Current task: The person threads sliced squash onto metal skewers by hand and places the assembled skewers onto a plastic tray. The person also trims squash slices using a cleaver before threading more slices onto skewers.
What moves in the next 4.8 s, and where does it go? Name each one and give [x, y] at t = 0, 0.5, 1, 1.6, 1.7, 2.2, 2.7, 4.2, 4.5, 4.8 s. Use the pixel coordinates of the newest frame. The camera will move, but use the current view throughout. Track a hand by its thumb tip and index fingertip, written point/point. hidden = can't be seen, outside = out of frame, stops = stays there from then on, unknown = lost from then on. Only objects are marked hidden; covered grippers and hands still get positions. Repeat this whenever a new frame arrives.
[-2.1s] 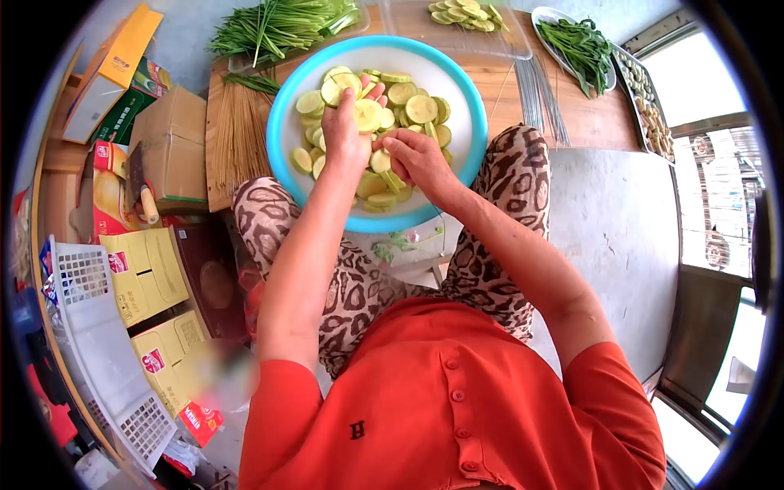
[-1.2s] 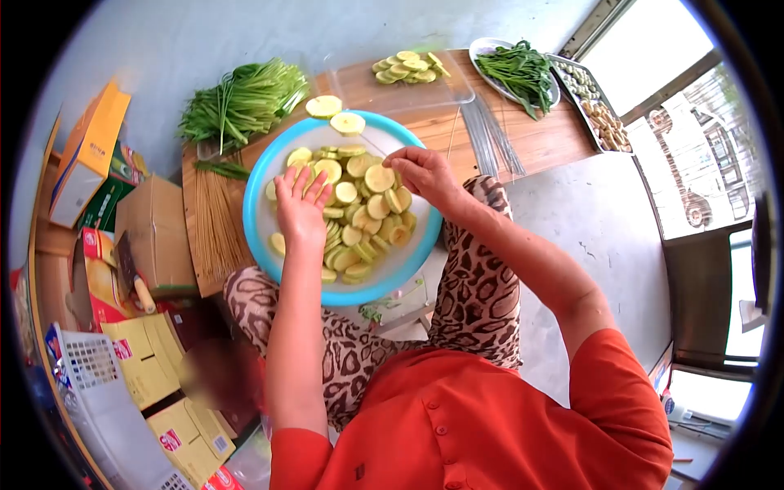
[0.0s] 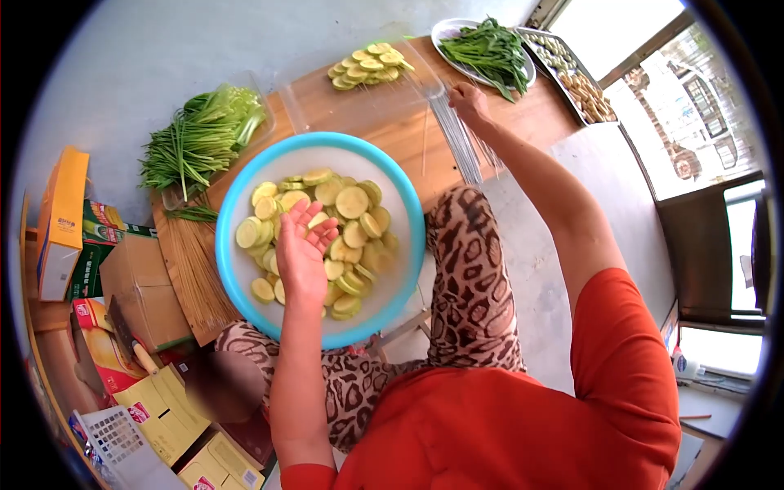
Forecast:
thin metal skewer: hidden hidden [471, 153] [390, 267] [363, 289] [409, 250] [397, 225] hidden [348, 262] [349, 263]
round squash slice: hidden hidden hidden hidden hidden [343, 232] [341, 215] [279, 224] stops
left hand: [284, 215]/[307, 201] [291, 219]/[311, 210] [285, 220]/[307, 210] [265, 221]/[285, 209] [272, 224]/[284, 215] [363, 243]/[361, 222] [338, 224]/[329, 208] [276, 240]/[259, 218] stops
right hand: [449, 91]/[450, 95] [469, 151]/[473, 151] [467, 148]/[470, 153] [385, 262]/[389, 270] [363, 296]/[368, 300] [391, 185]/[384, 190] [388, 202]/[380, 210] unknown

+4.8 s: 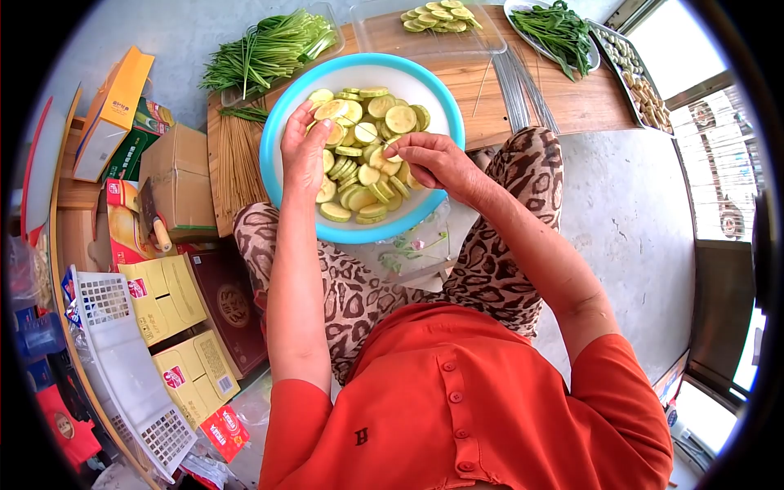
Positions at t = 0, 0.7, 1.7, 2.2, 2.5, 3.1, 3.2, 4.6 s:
thin metal skewer: [387, 148] [387, 151] [370, 171] [365, 171] [363, 172] [362, 170] [362, 170] [365, 156]
round squash slice: [331, 110] [333, 111] [318, 131] [313, 131] [313, 131] [317, 131] [317, 131] [342, 129]
left hand: [327, 122]/[314, 101] [327, 118]/[319, 100] [296, 131]/[323, 112] [293, 132]/[316, 113] [293, 133]/[316, 113] [297, 131]/[321, 113] [298, 130]/[321, 112] [322, 126]/[349, 111]
right hand: [402, 149]/[389, 158] [400, 153]/[389, 160] [380, 176]/[371, 182] [377, 175]/[368, 181] [376, 175]/[368, 182] [376, 173]/[368, 180] [375, 172]/[368, 180] [368, 153]/[366, 165]

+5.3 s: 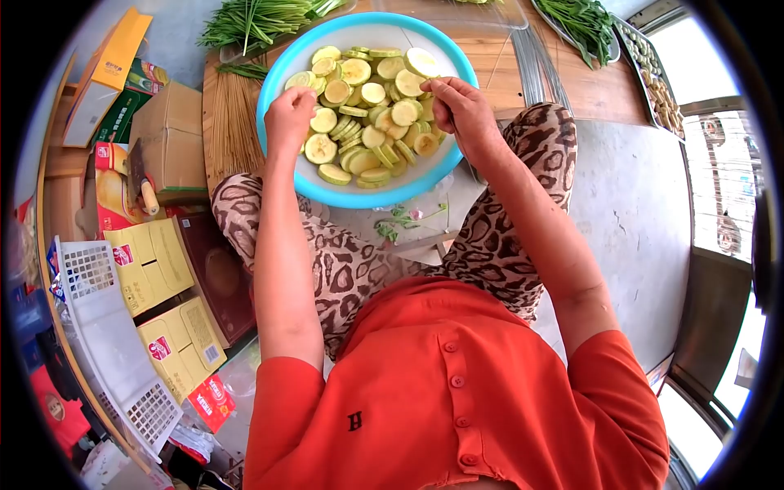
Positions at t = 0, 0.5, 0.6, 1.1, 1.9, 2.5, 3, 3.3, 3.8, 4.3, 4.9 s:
thin metal skewer: [425, 85] [426, 89] [425, 91] [405, 107] [378, 138] [377, 140] [377, 141] [377, 141] [373, 139] [370, 135] [368, 131]
round squash slice: [423, 62] [421, 68] [420, 69] [396, 87] [368, 128] [368, 132] [368, 133] [368, 132] [363, 131] [361, 124] [359, 119]
round seeded squash slice: [320, 148] [324, 149] [327, 150] [306, 104] [301, 100] [302, 100] [304, 101] [309, 101] [306, 100] [323, 98] [328, 96]
left hand: [314, 94]/[314, 97] [316, 140]/[312, 132] [319, 144]/[316, 135] [295, 90]/[303, 84] [295, 82]/[300, 79] [296, 82]/[299, 80] [297, 83]/[300, 80] [301, 82]/[304, 79] [284, 92]/[310, 79] [297, 90]/[331, 77] [300, 89]/[336, 76]
right hand: [436, 84]/[426, 94] [435, 89]/[425, 99] [434, 90]/[424, 100] [414, 105]/[406, 118] [394, 143]/[391, 156] [394, 146]/[392, 158] [394, 147]/[392, 159] [393, 148]/[391, 159] [389, 146]/[387, 158] [384, 142]/[382, 154] [379, 137]/[379, 148]

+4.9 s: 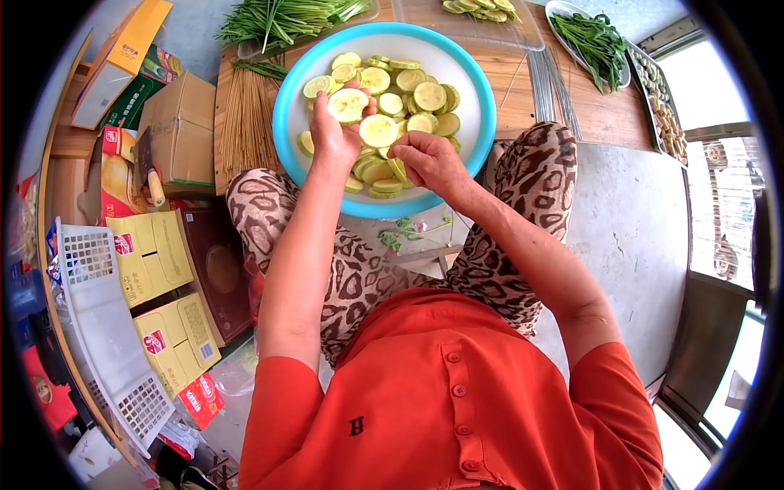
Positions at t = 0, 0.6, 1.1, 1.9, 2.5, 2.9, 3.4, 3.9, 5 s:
thin metal skewer: [387, 143] [375, 144] [378, 144] [378, 141] [381, 111] [459, 22] [494, 3] [502, 2] [502, 2]
round squash slice: [379, 130] [359, 124] [364, 127] [365, 125] [350, 84] outside outside stops
round seeded squash slice: [348, 104] [331, 103] [336, 104] [337, 102] [318, 69] outside outside outside outside
left hand: [321, 94]/[357, 85] [298, 94]/[341, 79] [306, 95]/[345, 82] [305, 93]/[345, 81] [277, 92]/[310, 77] [297, 80]/[332, 71] [322, 72]/[356, 69] [331, 75]/[362, 73] [348, 81]/[373, 82]
right hand: [397, 150]/[395, 161] [394, 155]/[389, 163] [395, 154]/[390, 161] [396, 152]/[389, 159] [436, 135]/[422, 147] [494, 47]/[479, 54] [495, 1]/[489, 5] [539, 73]/[537, 75] [557, 116]/[557, 123]

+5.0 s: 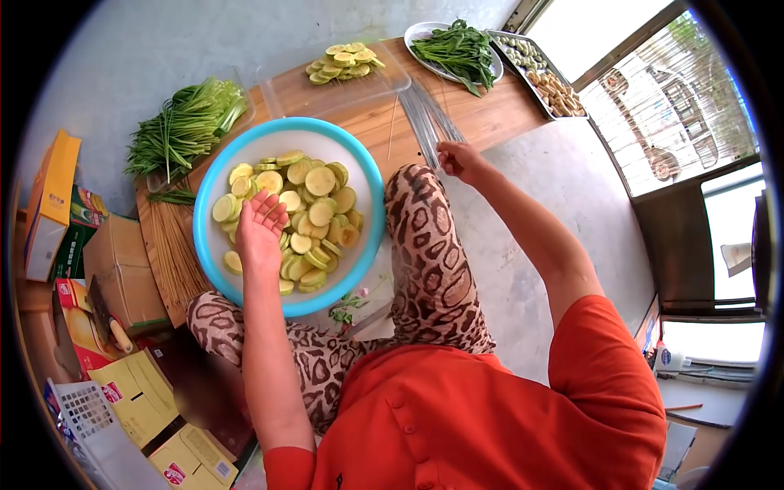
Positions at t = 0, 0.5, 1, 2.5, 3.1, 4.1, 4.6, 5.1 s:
thin metal skewer: [435, 145] [341, 231] [308, 229] [364, 236] [341, 247] [349, 278] stops
large pale squash slice: hidden hidden hidden [284, 246] [284, 213] [254, 213] stops
left hand: [245, 200]/[266, 192] [255, 196]/[278, 188] [311, 221]/[321, 237] [291, 260]/[281, 245] [265, 215]/[267, 204] [227, 210]/[255, 195] stops
right hand: [438, 146]/[440, 153] [340, 231]/[347, 240] [308, 199]/[307, 210] [335, 186]/[330, 196] [312, 220]/[311, 229] [305, 249]/[300, 259] stops

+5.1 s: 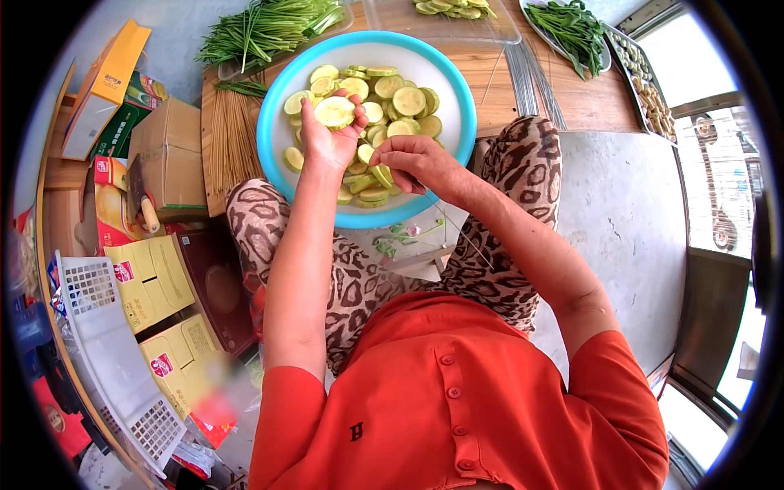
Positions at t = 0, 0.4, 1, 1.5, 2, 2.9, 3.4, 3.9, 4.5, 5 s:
thin metal skewer: [424, 202] [417, 196] [409, 180] [408, 180] [394, 165] [419, 162] [414, 163] [402, 172] stops
large pale squash slice: [336, 111] [349, 115] [357, 117] [342, 113] [363, 116] [388, 105] [377, 112] [360, 131] stops
small round squash slice: [298, 102] [298, 102] [298, 102] [298, 102] [298, 102] [303, 104] [306, 102] [308, 100] [311, 98] [316, 98]
left hand: [303, 100]/[345, 92] [318, 99]/[360, 96] [325, 100]/[369, 99] [310, 102]/[350, 95] [331, 99]/[375, 98] [310, 112]/[298, 99] [294, 96]/[303, 98] [285, 98]/[320, 90] [290, 99]/[326, 86] [296, 96]/[331, 85]
right hand: [384, 157]/[377, 167] [384, 152]/[375, 162] [383, 144]/[374, 154] [383, 148]/[376, 157] [383, 138]/[377, 151] [403, 128]/[395, 140] [397, 133]/[388, 144] [386, 150]/[380, 162] stops

